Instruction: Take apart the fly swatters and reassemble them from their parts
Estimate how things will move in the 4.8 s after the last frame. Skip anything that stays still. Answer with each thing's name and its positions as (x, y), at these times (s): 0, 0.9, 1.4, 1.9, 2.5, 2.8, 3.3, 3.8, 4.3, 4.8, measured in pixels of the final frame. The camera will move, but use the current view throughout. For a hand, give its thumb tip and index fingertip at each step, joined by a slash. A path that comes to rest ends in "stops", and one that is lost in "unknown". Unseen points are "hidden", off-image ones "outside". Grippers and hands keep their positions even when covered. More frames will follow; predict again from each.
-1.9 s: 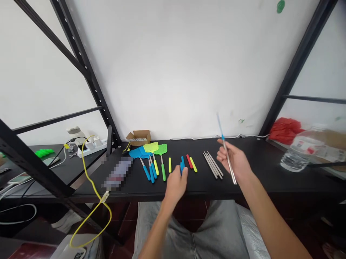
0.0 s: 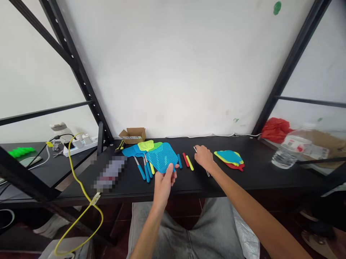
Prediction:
blue swatter head: (163, 157) (165, 162) (196, 156) (228, 157) (238, 155) stops
green swatter head: (157, 145) (157, 145) (157, 145) (157, 145) (162, 137) (195, 130) (223, 124) (206, 135) (194, 142) (188, 147)
green handle grip: (160, 171) (160, 171) (160, 171) (160, 172) (163, 163) (197, 171) (194, 179) (177, 166) (172, 169) (172, 169)
metal rod: (158, 158) (158, 158) (158, 158) (158, 160) (162, 152) (195, 151) (219, 153) (213, 170) (206, 184) (214, 195)
left hand: (173, 164)/(179, 167) (177, 170)/(183, 173) (196, 175)/(200, 182) (159, 170)/(153, 174) (165, 168)/(162, 175) (197, 179)/(195, 188) (195, 184)/(196, 199) (181, 168)/(172, 161) (198, 155)/(198, 167) (195, 158)/(193, 170)
right hand: (198, 153)/(196, 149) (196, 154)/(197, 152) (205, 153)/(203, 151) (233, 155)/(236, 152) (216, 153)/(212, 151) (196, 153)/(191, 156) (217, 143)/(218, 144) (210, 154)/(203, 152) (200, 161)/(197, 169) (199, 164)/(196, 173)

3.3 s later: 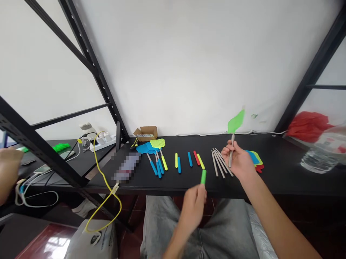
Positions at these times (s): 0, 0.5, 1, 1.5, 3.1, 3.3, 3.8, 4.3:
green swatter head: (236, 122) (216, 133) (204, 140) (197, 145) (186, 155) (217, 147) (241, 158) (244, 158)
green handle grip: (203, 178) (186, 164) (181, 167) stops
metal rod: (231, 152) (225, 170) (217, 184) (224, 195) hidden hidden hidden hidden
left hand: (204, 183)/(206, 198) (190, 166)/(181, 159) (207, 154)/(207, 166) (204, 157)/(202, 169) (197, 166)/(195, 170) (181, 164)/(180, 167) (166, 167)/(160, 169) (161, 162)/(160, 167)
right hand: (229, 142)/(230, 143) (221, 153)/(214, 150) (210, 160)/(207, 167) (208, 163)/(205, 172) (196, 152)/(192, 151) (226, 148)/(227, 141) (251, 158)/(249, 156) (256, 154)/(253, 152)

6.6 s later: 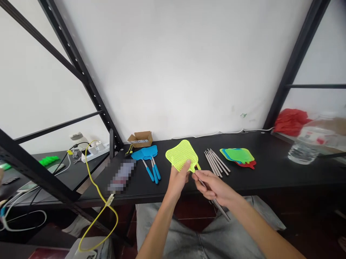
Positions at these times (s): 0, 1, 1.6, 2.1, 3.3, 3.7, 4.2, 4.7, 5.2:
yellow swatter head: (182, 155) (158, 162) (233, 149) hidden (238, 156) stops
metal rod: (213, 198) (205, 161) hidden hidden hidden hidden hidden hidden hidden
blue swatter head: hidden hidden hidden (148, 152) (198, 133) (234, 115) (206, 136) (187, 152) (179, 155)
blue handle grip: hidden hidden hidden hidden (197, 169) (210, 200) (167, 167) (170, 170) (170, 170)
metal rod: hidden hidden hidden (153, 161) (198, 151) (228, 145) (225, 174) (217, 194) (209, 203)
left hand: (191, 161)/(192, 169) (171, 166)/(170, 173) (168, 169)/(166, 172) (163, 171)/(157, 173) (197, 171)/(200, 187) (203, 202)/(213, 222) (174, 169)/(170, 171) (190, 163)/(193, 170) (185, 162)/(186, 175)
right hand: (195, 170)/(196, 180) (204, 156)/(200, 152) (242, 147)/(241, 142) unknown

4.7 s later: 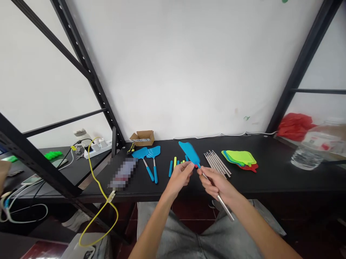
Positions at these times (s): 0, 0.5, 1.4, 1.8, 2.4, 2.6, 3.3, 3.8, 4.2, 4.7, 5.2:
blue swatter head: (189, 152) (181, 155) (166, 161) (207, 154) (234, 156) (237, 157) stops
metal rod: (218, 196) (209, 204) (207, 161) hidden hidden hidden hidden hidden hidden hidden hidden
blue swatter head: (154, 151) (154, 151) (154, 151) (154, 151) (154, 151) (154, 150) (217, 137) (252, 123) (225, 131) (203, 143) (176, 153)
blue handle grip: (156, 174) (156, 174) (156, 174) (156, 174) (155, 171) (154, 169) (210, 173) (230, 219) (164, 162) hidden hidden
metal rod: (154, 162) (154, 162) (154, 162) (154, 162) (152, 162) (154, 161) (212, 155) (239, 154) (239, 172) (225, 183) (213, 195)
left hand: (192, 163)/(194, 170) (187, 162)/(187, 175) (176, 168)/(183, 175) (188, 174)/(189, 179) (157, 173)/(154, 177) (154, 172)/(152, 176) (214, 176)/(215, 191) (221, 209)/(233, 228) (166, 166)/(164, 161) (182, 165)/(181, 164) (181, 157)/(182, 168)
right hand: (201, 166)/(200, 173) (192, 174)/(193, 184) (203, 157)/(200, 155) (216, 150)/(215, 143) (244, 154)/(242, 154) (245, 151)/(243, 150) (213, 153)/(210, 158) (242, 136)/(245, 141) (230, 151)/(225, 150) (212, 160)/(212, 167) (196, 176)/(196, 187)

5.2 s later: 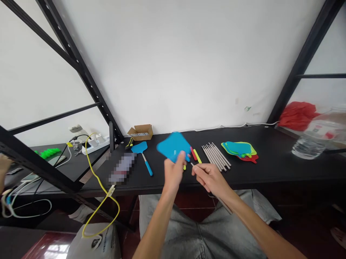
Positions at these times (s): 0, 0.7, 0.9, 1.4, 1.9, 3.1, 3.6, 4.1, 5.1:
blue swatter head: (174, 147) (158, 151) (165, 153) (186, 160) (238, 146) stops
metal rod: (212, 189) (207, 166) (209, 171) hidden hidden hidden hidden hidden hidden
blue swatter head: (139, 147) (139, 147) (139, 147) (139, 147) (139, 147) (223, 127) (255, 113) (237, 117) (137, 147)
blue handle grip: (149, 168) (149, 168) (149, 168) (149, 168) (147, 167) (220, 167) (176, 162) (165, 162) (161, 164)
metal rod: (144, 157) (144, 157) (144, 157) (144, 157) (143, 157) (222, 148) (249, 150) (235, 157) (200, 175)
left hand: (179, 151)/(180, 161) (170, 156)/(171, 166) (178, 159)/(179, 169) (188, 164)/(186, 178) (153, 167)/(145, 165) (223, 172)/(225, 189) (178, 164)/(178, 166) (168, 163)/(165, 160) (154, 150)/(160, 152)
right hand: (194, 169)/(195, 180) (200, 149)/(201, 149) (190, 148)/(188, 150) (200, 157)/(197, 154) (247, 143)/(247, 138) (221, 147)/(220, 151) (251, 138)/(245, 136) (236, 140)/(228, 140) (195, 171)/(197, 180)

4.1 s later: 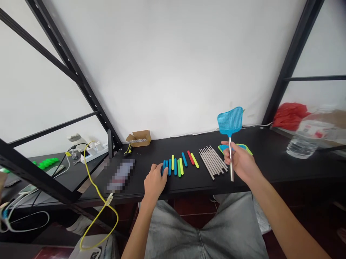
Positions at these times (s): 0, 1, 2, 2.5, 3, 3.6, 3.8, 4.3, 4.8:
blue swatter head: (230, 121) (135, 154) (169, 159) (229, 143) (231, 150) stops
metal rod: (231, 160) (197, 179) (207, 173) hidden hidden hidden hidden hidden hidden
bunch of metal rods: (213, 161) (213, 161) (213, 161) (213, 161) (213, 161) (208, 158) (207, 157) (197, 154) (197, 154)
left hand: (166, 168)/(163, 165) (151, 156)/(158, 158) (181, 165)/(185, 171) (167, 169)/(165, 164) (190, 168)/(182, 159) (199, 168)/(195, 157) (193, 165)/(189, 157) (186, 164)/(185, 155) (188, 167)/(188, 156)
right hand: (231, 143)/(223, 143) (192, 175)/(195, 185) (192, 149)/(189, 145) (233, 138)/(233, 132) (234, 144)/(235, 142) (205, 176)/(203, 160) (202, 172)/(201, 159) (189, 163)/(191, 153) (190, 163)/(189, 155)

